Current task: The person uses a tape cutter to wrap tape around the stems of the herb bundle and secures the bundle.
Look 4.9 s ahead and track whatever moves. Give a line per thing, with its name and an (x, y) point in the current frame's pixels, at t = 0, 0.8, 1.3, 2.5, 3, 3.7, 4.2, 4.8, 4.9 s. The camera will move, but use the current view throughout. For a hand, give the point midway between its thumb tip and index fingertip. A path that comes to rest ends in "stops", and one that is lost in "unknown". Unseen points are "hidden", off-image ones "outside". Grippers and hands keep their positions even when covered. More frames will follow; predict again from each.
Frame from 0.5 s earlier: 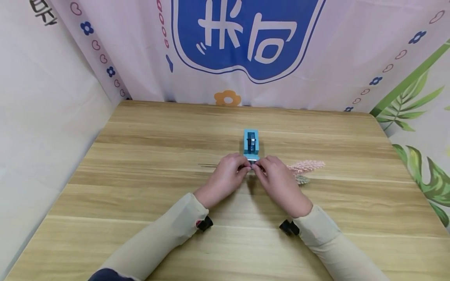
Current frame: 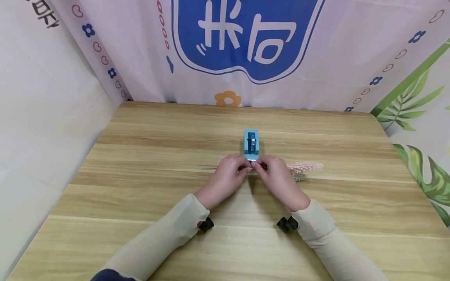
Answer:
pink and green herb bundle: (296, 170) (297, 168) (296, 167) (296, 165) (299, 169) (302, 174) (303, 174) (303, 178) (303, 178)
left hand: (245, 170) (242, 151) (243, 150) (243, 151) (242, 153) (245, 173) stops

